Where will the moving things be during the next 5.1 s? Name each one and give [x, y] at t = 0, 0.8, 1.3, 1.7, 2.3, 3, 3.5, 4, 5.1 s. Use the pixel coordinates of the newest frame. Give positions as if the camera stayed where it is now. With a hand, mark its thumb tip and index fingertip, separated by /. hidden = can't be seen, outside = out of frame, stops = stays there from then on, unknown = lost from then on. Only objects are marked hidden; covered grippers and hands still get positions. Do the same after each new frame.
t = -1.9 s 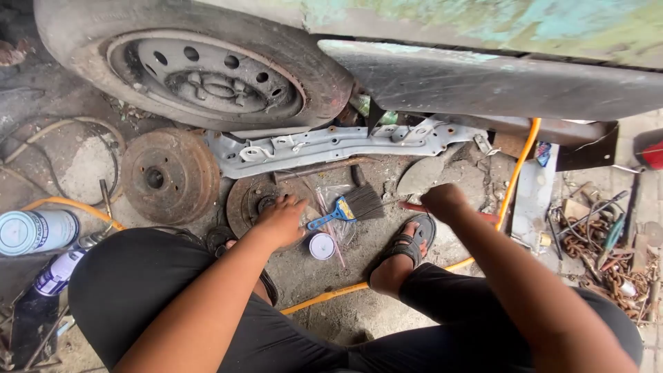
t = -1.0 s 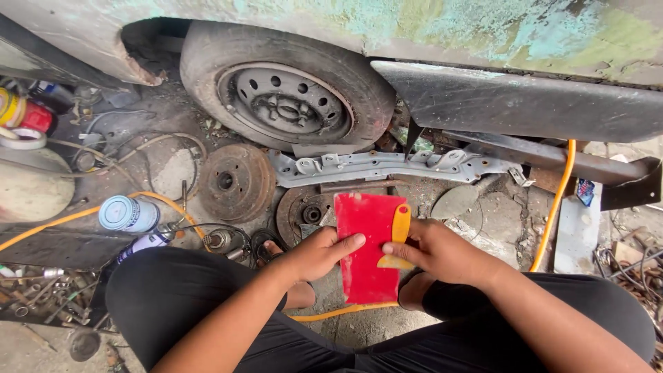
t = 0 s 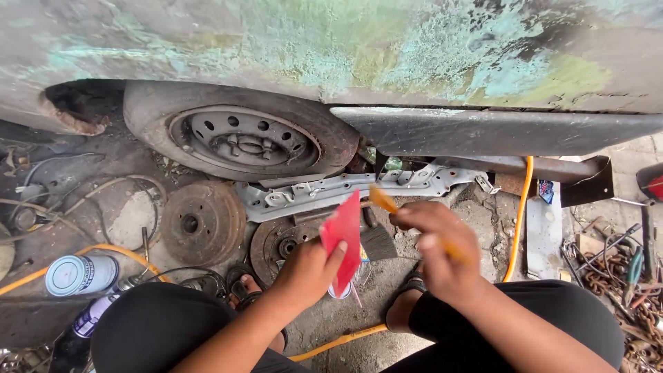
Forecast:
red plastic spreader: [343, 240] [352, 216] [337, 201] [329, 209] [344, 214] [320, 190] [357, 220] [303, 196] [297, 177]
yellow plastic scraper: [409, 218] [451, 193] [366, 207] [367, 194] [403, 199] [413, 208] [413, 203] [391, 203] [413, 209]
left hand: [343, 246]/[340, 268] [347, 229]/[359, 190] [337, 215]/[334, 220] [333, 219]/[320, 223] [339, 226]/[352, 194] [325, 212]/[321, 216] [341, 234]/[359, 204] [314, 216]/[305, 194] [292, 191]/[292, 167]
right hand: [427, 238]/[400, 219] [473, 213]/[457, 186] [379, 231]/[366, 214] [384, 213]/[367, 201] [414, 203]/[397, 188] [414, 212]/[402, 198] [430, 210]/[413, 193] [399, 225]/[389, 208] [413, 220]/[403, 202]

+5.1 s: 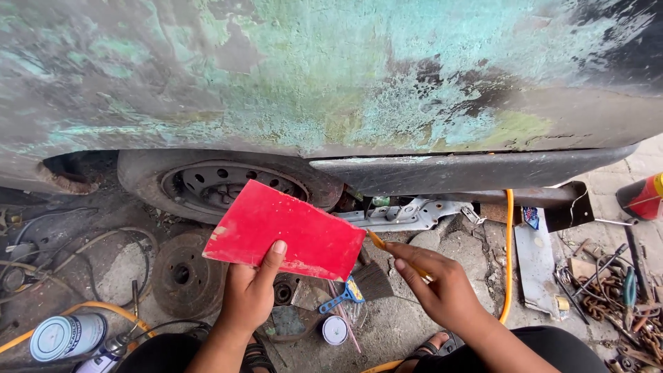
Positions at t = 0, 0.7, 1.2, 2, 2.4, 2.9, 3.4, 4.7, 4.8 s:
red plastic spreader: [284, 232] [368, 271] [358, 271] [350, 273] [316, 258] [350, 291] [325, 263] [334, 277] [338, 267]
yellow plastic scraper: [397, 256] [423, 276] [369, 288] [396, 259] [427, 236] [394, 259] [371, 275] [390, 256] [408, 244]
left hand: [279, 247]/[279, 222] [313, 272]/[351, 256] [364, 304]/[363, 262] [354, 296]/[354, 296] [331, 274]/[334, 272] [351, 301]/[353, 280] [340, 281]/[336, 271] [330, 289]/[336, 254] [324, 288]/[328, 273]
right hand: [398, 267]/[387, 249] [397, 266]/[394, 284] [354, 316]/[366, 306] [385, 284]/[401, 281] [429, 258]/[429, 264] [397, 264]/[377, 247] [382, 288]/[363, 264] [393, 258]/[379, 246] [418, 250]/[404, 235]

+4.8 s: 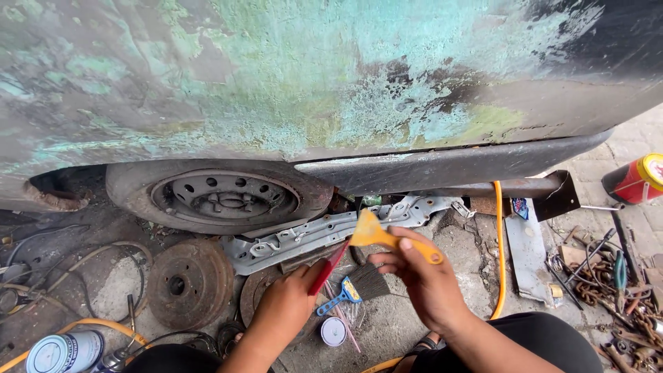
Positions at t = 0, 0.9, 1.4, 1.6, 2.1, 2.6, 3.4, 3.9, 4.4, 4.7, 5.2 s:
red plastic spreader: [328, 267] [313, 259] [302, 259] [327, 261] [311, 247] [298, 250] [319, 255] [296, 265] [319, 261] [255, 266] [316, 260]
yellow plastic scraper: [394, 239] [397, 245] [367, 255] [378, 245] outside [468, 59] [385, 258] [383, 235] [386, 259] [363, 251] [589, 135]
left hand: [316, 289]/[319, 274] [311, 274]/[314, 265] [300, 276]/[300, 251] [322, 285]/[319, 254] [312, 260]/[302, 270] [304, 259]/[294, 276] [323, 268]/[318, 278] [299, 275]/[302, 247] [324, 272]/[314, 287] [276, 279]/[255, 279] [317, 268]/[321, 251]
right hand: [403, 245]/[389, 231] [401, 252]/[388, 232] [364, 262]/[354, 247] [383, 249]/[368, 231] [507, 5]/outside [475, 73]/[471, 26] [378, 262]/[364, 247] [383, 237]/[369, 228] [378, 268]/[365, 238] [362, 259]/[348, 240] [574, 147]/[604, 100]

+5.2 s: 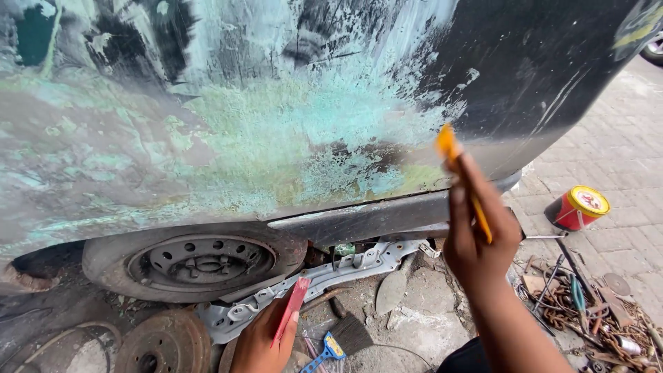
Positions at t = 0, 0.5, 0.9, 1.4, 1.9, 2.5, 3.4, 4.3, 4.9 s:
red plastic spreader: [291, 309] [295, 310] [293, 311] [259, 301] [301, 316] [273, 304] [227, 300] [100, 321] [164, 175]
yellow plastic scraper: [464, 181] [451, 162] [384, 201] [363, 260] [341, 300] [344, 292] [335, 307] [350, 261] [363, 333]
left hand: [293, 316]/[296, 300] [297, 317]/[296, 317] [296, 317]/[296, 312] [277, 312]/[267, 310] [305, 327]/[307, 309] [270, 326]/[268, 299] [239, 306]/[231, 285] [103, 312]/[61, 296] [164, 192]/[155, 153]
right hand: [458, 190]/[467, 159] [448, 169]/[452, 146] [387, 206]/[382, 186] [360, 266]/[350, 249] [341, 305]/[328, 288] [342, 293]/[337, 291] [334, 313]/[327, 305] [365, 291]/[334, 260] [365, 339]/[354, 329]

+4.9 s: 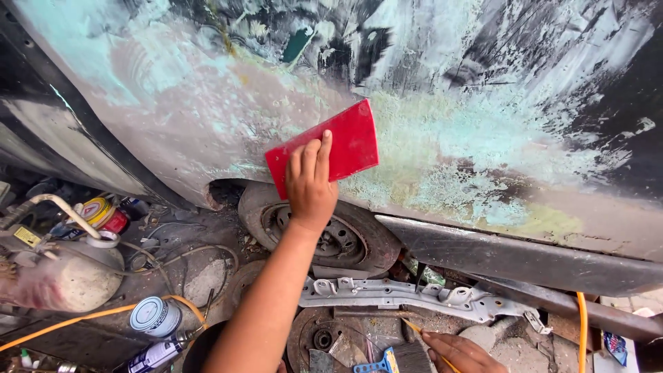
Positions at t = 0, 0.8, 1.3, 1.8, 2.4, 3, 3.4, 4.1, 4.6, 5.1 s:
red plastic spreader: [323, 150] [411, 323] [343, 280] [352, 271] [224, 181] [360, 79] [408, 204] [342, 290] [287, 268] [281, 239]
yellow plastic scraper: [430, 344] [467, 330] [416, 337] [405, 213] [419, 188] [447, 317] [477, 307] [382, 291] [413, 259] [342, 57]
left hand: [318, 163]/[325, 133] [390, 335]/[409, 303] [338, 278]/[345, 300] [345, 289]/[345, 285] [237, 197]/[219, 173] [360, 97]/[363, 50] [377, 225]/[399, 194] [337, 287]/[344, 292] [286, 286]/[280, 263] [277, 252]/[274, 229]
right hand: [431, 351]/[423, 337] [442, 326]/[429, 319] [408, 354]/[403, 330] [402, 218]/[392, 201] [427, 222]/[397, 192] [442, 324]/[428, 311] [494, 306]/[473, 296] [385, 316]/[367, 291] [416, 282]/[418, 258] [356, 89]/[334, 51]

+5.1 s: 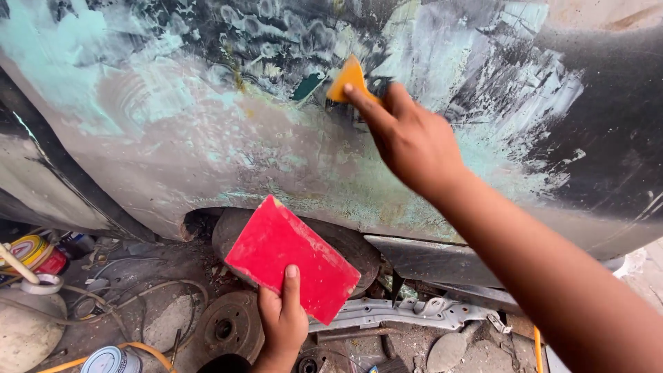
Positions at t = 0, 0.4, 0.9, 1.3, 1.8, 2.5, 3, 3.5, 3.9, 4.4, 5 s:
red plastic spreader: [292, 259] [302, 242] [273, 71] [338, 86] [460, 166] [370, 278] [378, 314] [310, 274] [296, 269] [276, 224] [441, 123]
yellow plastic scraper: [358, 91] [392, 85] [474, 257] [454, 302] [483, 296] [475, 264] [401, 308] [361, 122] [498, 120] [507, 121] [463, 308]
left hand: [291, 272]/[282, 250] [301, 255]/[299, 240] [270, 115]/[261, 77] [333, 110]/[343, 55] [451, 175]/[486, 146] [364, 302]/[364, 288] [364, 322]/[375, 293] [314, 288]/[313, 294] [302, 290]/[296, 279] [286, 242]/[288, 253] [436, 136]/[459, 103]
right hand: [370, 118]/[352, 86] [416, 108]/[379, 80] [484, 286]/[470, 249] [457, 321]/[449, 287] [478, 313]/[474, 283] [483, 279]/[451, 253] [405, 315]/[388, 304] [372, 139]/[348, 116] [507, 141]/[485, 115] [516, 141]/[495, 114] [462, 323]/[459, 296]

